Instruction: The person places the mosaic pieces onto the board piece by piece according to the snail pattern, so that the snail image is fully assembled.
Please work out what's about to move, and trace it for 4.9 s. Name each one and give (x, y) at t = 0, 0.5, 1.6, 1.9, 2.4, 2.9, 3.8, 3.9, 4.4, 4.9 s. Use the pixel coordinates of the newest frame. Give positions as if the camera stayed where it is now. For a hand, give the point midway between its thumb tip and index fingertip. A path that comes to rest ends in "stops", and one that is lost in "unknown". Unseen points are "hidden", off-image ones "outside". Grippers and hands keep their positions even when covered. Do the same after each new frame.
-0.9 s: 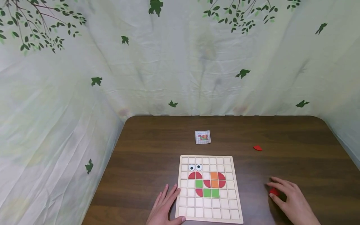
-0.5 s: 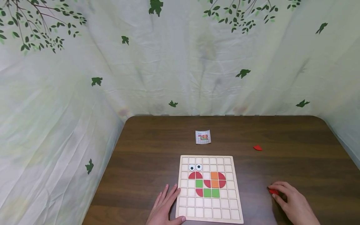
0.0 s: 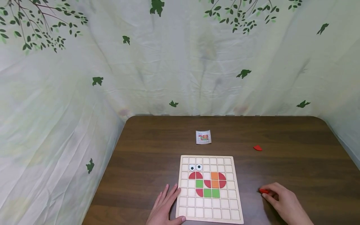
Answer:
red quarter-circle mosaic piece: (264, 191) (244, 182) (213, 174) (210, 175) stops
red quarter-circle mosaic piece: (258, 148) (258, 148) (258, 148) (258, 148) (258, 148) (258, 148) (258, 148) (257, 149) (253, 151) (249, 154)
right hand: (255, 193) (235, 183) (207, 174) (203, 175) (201, 175) (205, 172) (237, 157) (241, 155) (248, 154) (245, 161)

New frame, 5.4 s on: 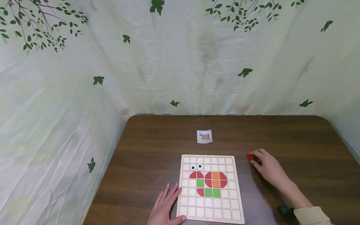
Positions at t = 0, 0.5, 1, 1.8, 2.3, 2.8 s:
red quarter-circle mosaic piece: (250, 156) (252, 161) (238, 178) (225, 186) (224, 190) (225, 192)
right hand: (244, 158) (243, 162) (232, 179) (219, 187) (218, 189) (217, 192)

